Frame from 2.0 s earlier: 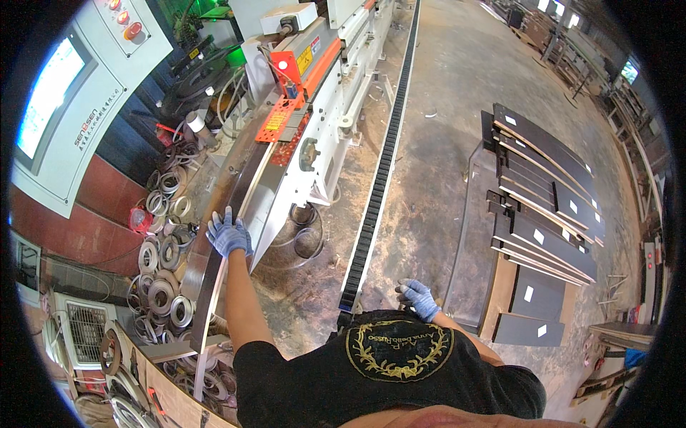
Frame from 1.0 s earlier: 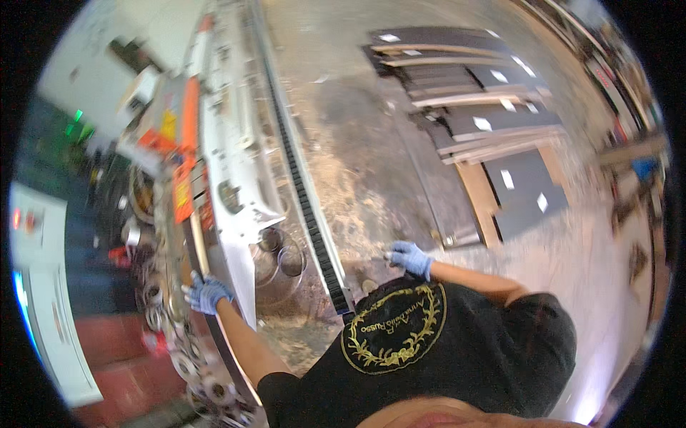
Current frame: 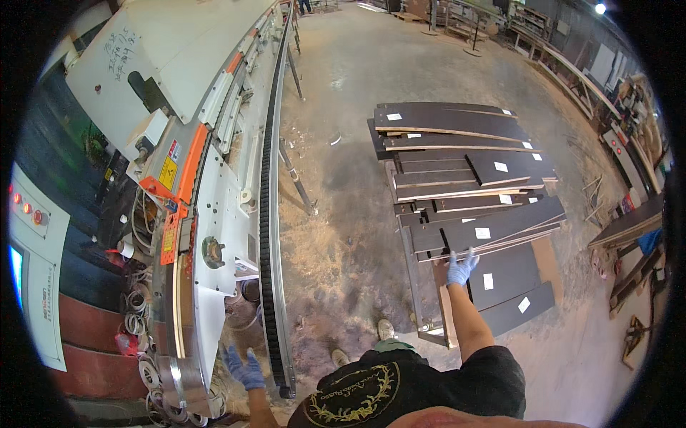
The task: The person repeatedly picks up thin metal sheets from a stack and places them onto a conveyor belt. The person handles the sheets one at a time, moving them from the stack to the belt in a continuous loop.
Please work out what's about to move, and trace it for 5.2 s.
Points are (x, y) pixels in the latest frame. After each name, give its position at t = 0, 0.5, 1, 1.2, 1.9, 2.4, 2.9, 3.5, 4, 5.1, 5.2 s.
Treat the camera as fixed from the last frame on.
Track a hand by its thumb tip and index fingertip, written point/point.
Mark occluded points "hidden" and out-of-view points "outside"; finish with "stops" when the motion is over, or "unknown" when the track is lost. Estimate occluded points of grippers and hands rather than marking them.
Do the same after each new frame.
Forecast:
long wide dark board with white label: (506, 226) (453, 267) (311, 335) (256, 355) (169, 343) (169, 332) (166, 332) (166, 333) (165, 333) (183, 246) (183, 246)
long narrow dark strip: hidden hidden hidden hidden hidden hidden hidden hidden hidden (482, 249) (442, 284)
left hand: (248, 346)/(231, 337) (345, 313)/(335, 299) (278, 374)/(247, 345) (276, 380)/(245, 348) (201, 359)/(183, 349) (195, 332)/(179, 322) (195, 332)/(179, 323) unknown
right hand: (454, 252)/(471, 246) (405, 303)/(404, 303) (329, 334)/(327, 329) (276, 361)/(274, 355) (309, 358)/(309, 356) (325, 354)/(324, 350) (321, 355)/(320, 350) (318, 354)/(318, 352) (320, 352)/(319, 348) (397, 275)/(394, 278) (400, 293)/(392, 290)

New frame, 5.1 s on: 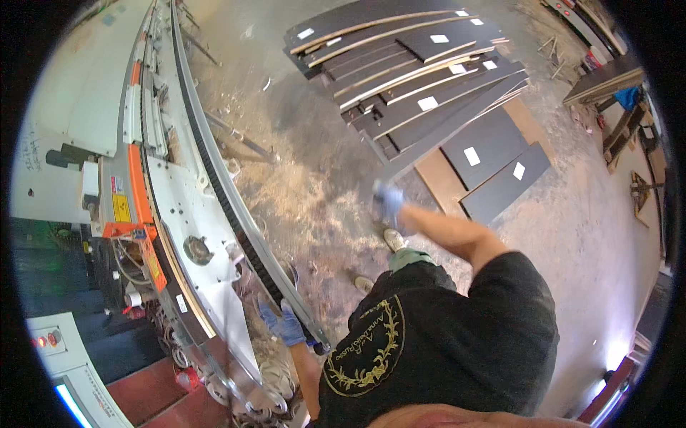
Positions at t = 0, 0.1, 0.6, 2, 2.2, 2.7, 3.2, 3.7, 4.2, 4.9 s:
long narrow dark strip: (456, 126) (430, 175) (304, 349) hidden (191, 383) (190, 380) (190, 380) (189, 380) (190, 332) (143, 298)
left hand: (283, 297)/(261, 292) (285, 289)/(264, 281) (337, 290)/(313, 260) unknown
right hand: (378, 181)/(377, 185) (387, 199)/(379, 199) (325, 289)/(320, 280) (340, 281)/(339, 279) (336, 283)/(336, 281) (333, 288)/(333, 284) (332, 288)/(332, 285) (331, 286)/(331, 284) (354, 268)/(353, 266) (388, 128)/(383, 134)

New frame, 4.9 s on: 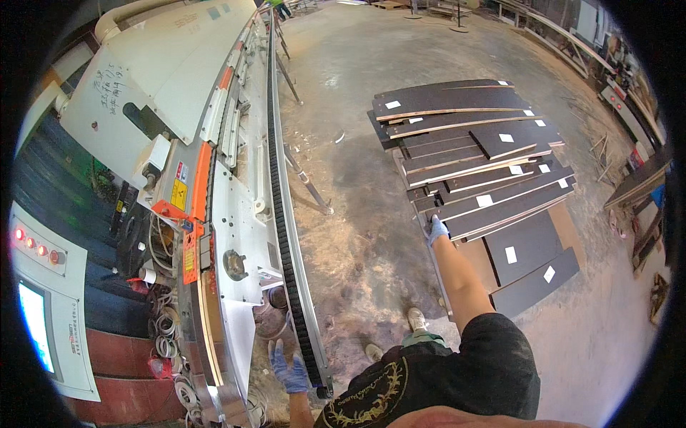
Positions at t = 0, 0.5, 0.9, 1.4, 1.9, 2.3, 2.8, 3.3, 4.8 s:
long narrow dark strip with white label: (509, 214) (428, 286) (342, 339) (233, 396) (206, 389) (202, 380) (201, 377) (200, 373) (201, 325)
left hand: (293, 356)/(277, 345) (327, 340)/(307, 320) (343, 361)/(322, 336) (257, 404)/(240, 398) (225, 387)/(210, 384) (217, 374)/(203, 371) unknown
right hand: (425, 217)/(420, 222) (435, 263)/(426, 265) (335, 350)/(330, 346) (359, 355)/(355, 350) (359, 351)/(356, 347) (360, 351)/(360, 350) (360, 352)/(359, 349) (359, 352)/(358, 350) (404, 302)/(403, 304)

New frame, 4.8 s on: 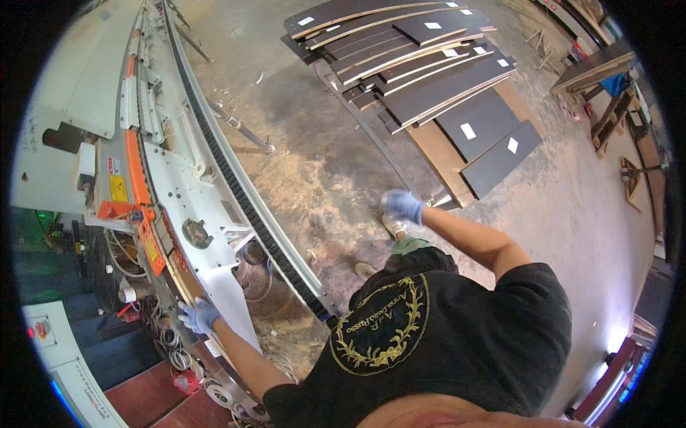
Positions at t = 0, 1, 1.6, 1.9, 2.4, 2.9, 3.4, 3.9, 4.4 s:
long narrow dark strip with white label: (184, 300) (158, 241) (158, 241) hidden hidden hidden hidden hidden hidden
long narrow dark strip: hidden (392, 131) (316, 221) (257, 335) (214, 352) (211, 341) (205, 336) stops
left hand: (197, 303)/(182, 307) (326, 234)/(295, 225) (329, 262)/(301, 251) (283, 349)/(257, 351) (236, 358)/(219, 359) (219, 342)/(204, 341) (218, 340)/(203, 339) (214, 336)/(199, 335) (214, 336)/(198, 334)
right hand: (379, 198)/(378, 201) (372, 151)/(369, 150) (347, 232)/(335, 228) (351, 233)/(346, 231) (346, 249)/(343, 246) (344, 248)/(342, 246) (338, 260)/(336, 257) stops

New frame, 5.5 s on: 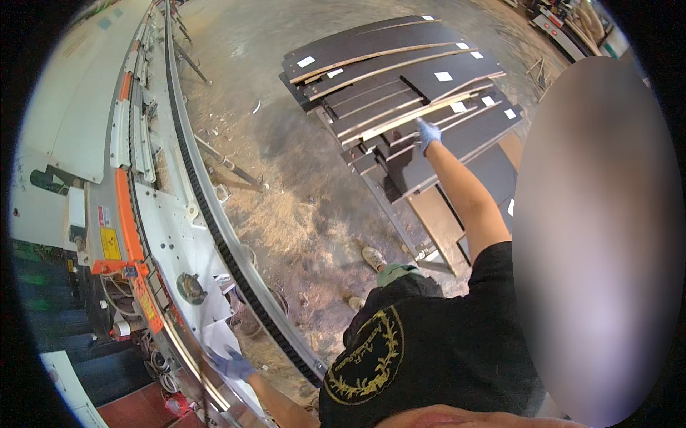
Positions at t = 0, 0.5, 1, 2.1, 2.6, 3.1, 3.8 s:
long narrow dark strip: (178, 348) (158, 312) hidden hidden hidden hidden hidden
short dark panel with white label: (443, 77) (441, 86) (308, 248) (182, 353) (168, 332) (166, 329) (164, 313)
left hand: (222, 345)/(205, 346) (257, 351)/(239, 351) (307, 326)/(274, 319) (216, 349)/(199, 353) (201, 330)/(185, 334) (197, 325)/(183, 331) (196, 321)/(180, 324)
right hand: (420, 120)/(423, 125) (429, 109)/(428, 117) (321, 255)/(316, 242) (286, 336)/(283, 336) (351, 270)/(340, 273) (346, 269)/(344, 269) (350, 270)/(347, 272)

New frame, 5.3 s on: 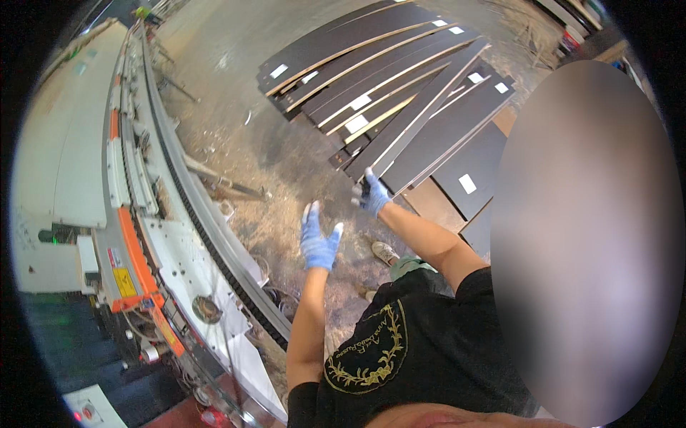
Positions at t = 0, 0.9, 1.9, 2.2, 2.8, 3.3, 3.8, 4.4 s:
long narrow dark strip: (420, 112) (427, 208) outside outside outside (219, 426) (198, 419) (198, 419)
long thin dark strip: hidden (436, 155) hidden hidden hidden hidden (447, 158) (378, 241)
left hand: (339, 226)/(313, 205) (315, 290)/(307, 275) (294, 402)/(274, 403) (271, 410)/(256, 410) (246, 399)/(234, 400) (228, 385)/(217, 384) (255, 345)/(239, 342) (353, 321)/(334, 294)
right hand: (368, 169)/(358, 178) (379, 220)/(367, 237) (318, 340)/(314, 335) (329, 325)/(326, 320) (334, 319)/(333, 317) (348, 299)/(346, 296) (394, 200)/(397, 200) (361, 251)/(356, 257)

